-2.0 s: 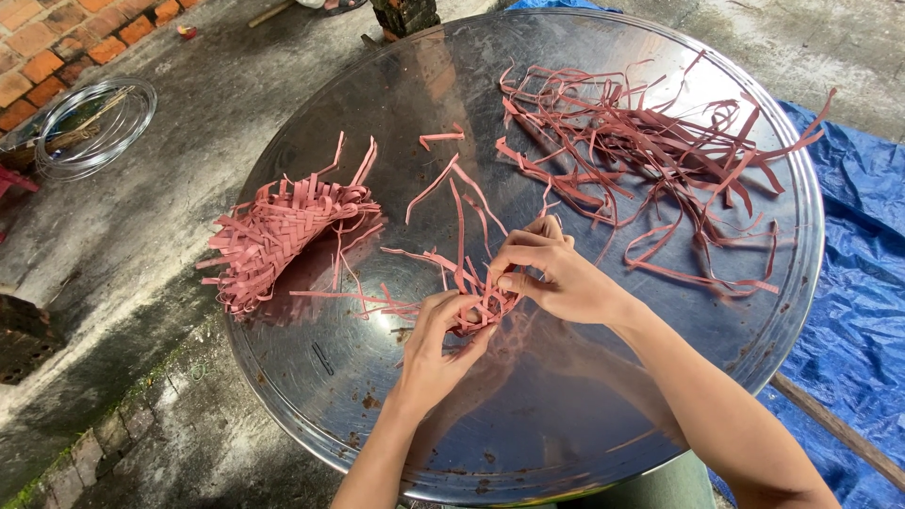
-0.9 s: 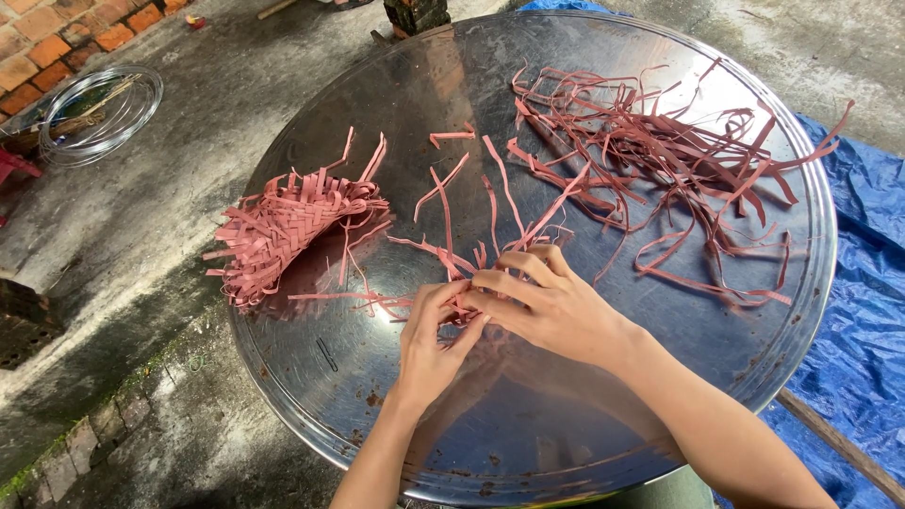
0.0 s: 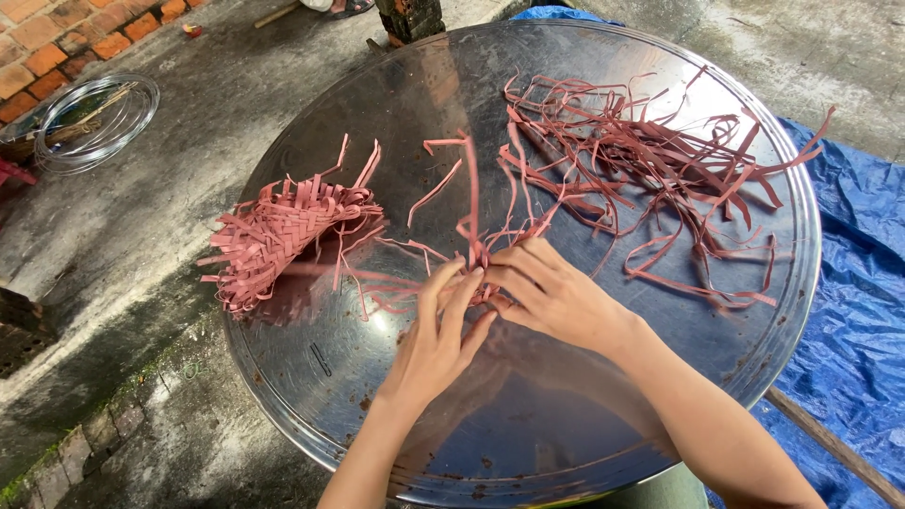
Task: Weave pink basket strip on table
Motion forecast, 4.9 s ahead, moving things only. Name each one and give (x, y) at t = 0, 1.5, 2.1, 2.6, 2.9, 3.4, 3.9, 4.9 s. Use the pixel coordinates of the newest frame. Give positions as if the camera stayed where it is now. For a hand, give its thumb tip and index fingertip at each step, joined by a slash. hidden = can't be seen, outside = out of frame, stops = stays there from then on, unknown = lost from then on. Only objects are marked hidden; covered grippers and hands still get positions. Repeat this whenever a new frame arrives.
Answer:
small unfinished pink strip weaving: (481, 283) (474, 286) (470, 284) (467, 279) (469, 282) (475, 276) (470, 273) (473, 307)
left hand: (490, 311)/(482, 272) (484, 294)/(463, 271) (479, 292)/(461, 282) (471, 285)/(455, 271) (477, 294)/(459, 278) (476, 284)/(462, 276) (458, 277)/(461, 279) (455, 291)/(448, 275)
right hand: (487, 291)/(484, 279) (486, 277)/(480, 270) (481, 282)/(478, 279) (478, 285)/(472, 271) (483, 285)/(475, 278) (484, 270)/(485, 268) (484, 271)/(469, 270) (474, 315)/(481, 291)

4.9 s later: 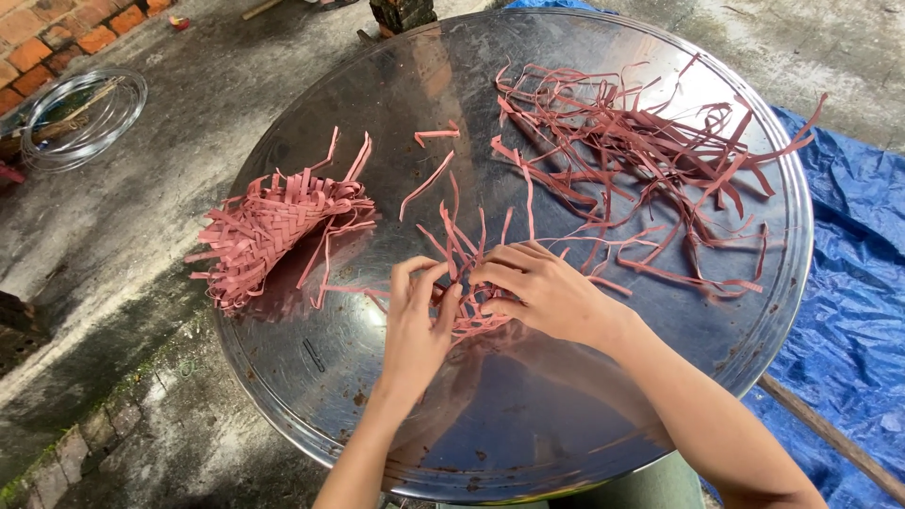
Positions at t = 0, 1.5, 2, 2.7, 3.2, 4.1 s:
small unfinished pink strip weaving: (474, 301) (498, 284) stops
left hand: (455, 286)/(448, 269) (490, 298)/(487, 270) (487, 300)/(492, 270) (492, 300)/(491, 269) (493, 301)/(487, 264) (497, 296)/(485, 263)
right hand: (474, 310)/(481, 285) (503, 288)/(497, 269) (505, 289)/(495, 273) (505, 291)/(479, 247) (506, 301)/(488, 261) (505, 257)/(497, 240)

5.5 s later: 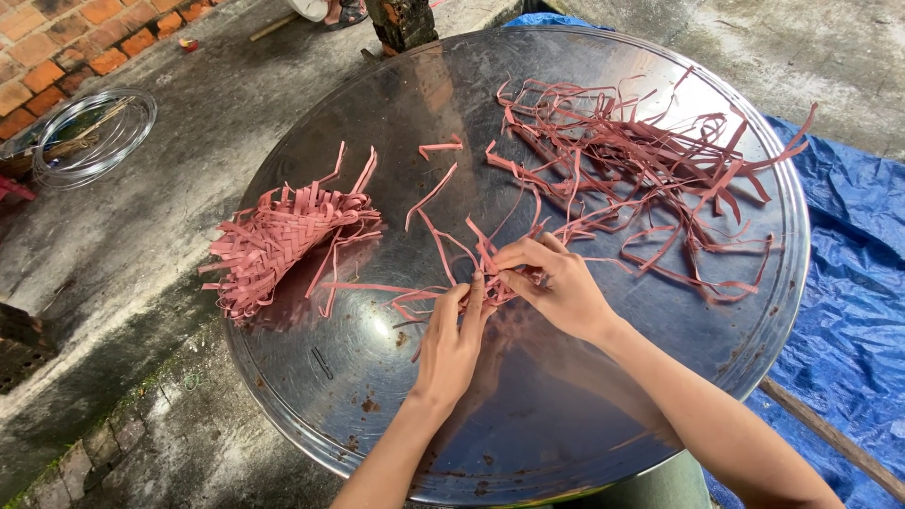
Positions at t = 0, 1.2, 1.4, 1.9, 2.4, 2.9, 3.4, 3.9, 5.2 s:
small unfinished pink strip weaving: (492, 287) (482, 291) (483, 289) (480, 290) (478, 287) (475, 289) (479, 296) (463, 279) (483, 287)
left hand: (492, 305)/(482, 275) (475, 303)/(472, 276) (474, 305)/(473, 276) (474, 307)/(468, 280) (447, 305)/(474, 285) (472, 305)/(469, 279) (480, 307)/(469, 290) (467, 291)/(463, 288) (477, 308)/(476, 287)
right hand: (504, 275)/(491, 262) (489, 295)/(474, 272) (492, 304)/(474, 266) (483, 298)/(476, 279) (483, 294)/(476, 280) (487, 293)/(479, 282) (483, 291)/(483, 280) (484, 275)/(474, 283) (542, 254)/(523, 238)

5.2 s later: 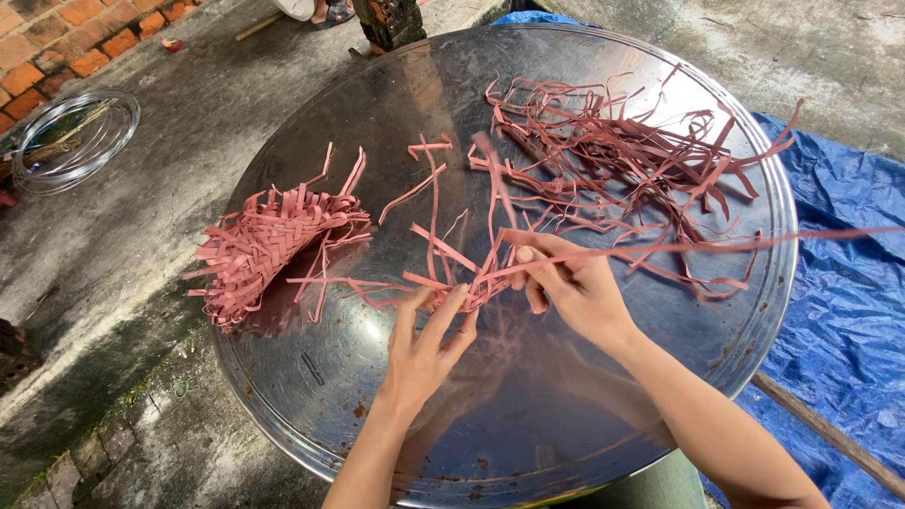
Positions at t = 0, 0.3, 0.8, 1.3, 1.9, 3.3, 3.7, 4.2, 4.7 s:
left hand: (467, 311)/(465, 290) (462, 308)/(459, 289) (455, 304)/(441, 283) (458, 298)/(440, 277) (469, 311)/(464, 287) (455, 303)/(452, 281) (456, 300)/(452, 274) (466, 307)/(468, 284) (478, 316)/(486, 303)
right hand: (531, 255)/(511, 239) (517, 276)/(506, 261) (513, 276)/(501, 271) (499, 292)/(486, 294) (505, 241)/(509, 231) (474, 289)/(467, 270) (478, 283)/(471, 267) (506, 270)/(478, 268) (489, 265)/(473, 239)

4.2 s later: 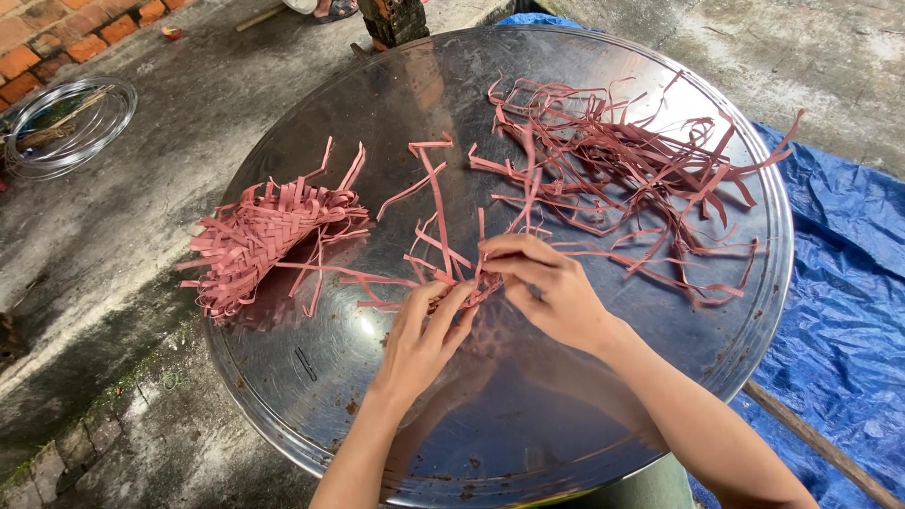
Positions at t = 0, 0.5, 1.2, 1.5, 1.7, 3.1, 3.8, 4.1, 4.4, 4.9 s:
small unfinished pink strip weaving: (475, 288) (487, 291) (472, 297) (461, 296) (456, 296) (466, 292) (453, 303) (441, 316) (444, 327) (465, 329)
left hand: (470, 306)/(474, 284) (482, 315)/(491, 303) (466, 299)/(459, 303) (446, 289)/(440, 302) (439, 288)/(434, 303) (459, 318)/(463, 288) (453, 314)/(440, 282) (459, 331)/(426, 292) (458, 341)/(426, 306) (470, 345)/(450, 315)
right hand: (512, 270)/(484, 267) (496, 264)/(480, 238) (475, 284)/(479, 289) (474, 294)/(470, 288) (477, 309)/(462, 296) (477, 296)/(479, 279) (479, 290)/(461, 276) (477, 293)/(444, 287) (456, 318)/(451, 295) (479, 328)/(474, 309)

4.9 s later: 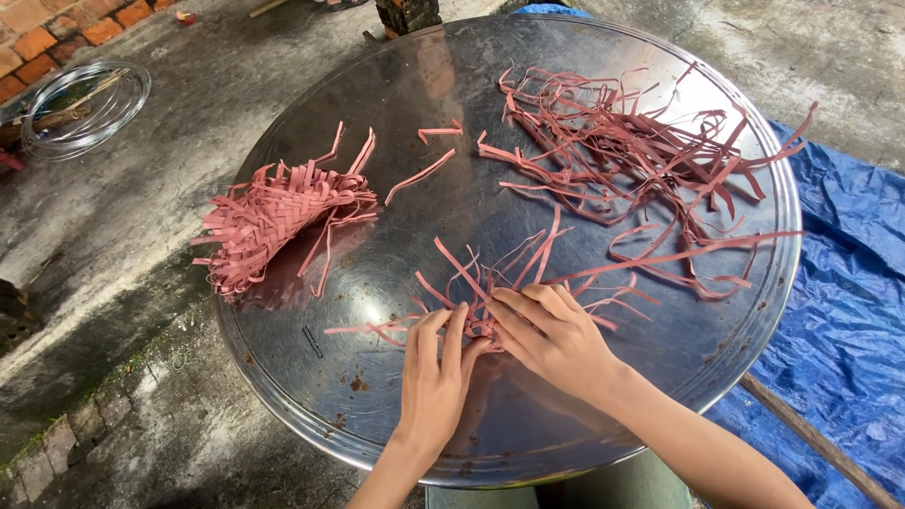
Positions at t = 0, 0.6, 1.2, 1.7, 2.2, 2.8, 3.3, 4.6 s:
small unfinished pink strip weaving: (479, 322) (482, 316) (482, 319) (485, 313) (489, 301) (501, 287) stops
left hand: (484, 339)/(465, 307) (468, 332)/(467, 303) (474, 321)/(471, 308) (487, 326)/(473, 304) (507, 316)/(484, 269) (488, 292)/(476, 242) (492, 293)/(495, 248) (494, 299)/(498, 271)
right hand: (494, 322)/(490, 303) (503, 314)/(494, 301) (501, 316)/(494, 302) (511, 312)/(498, 300) (494, 296)/(488, 283) (529, 268)/(520, 248) (538, 257)/(523, 232) (514, 258)/(501, 257)

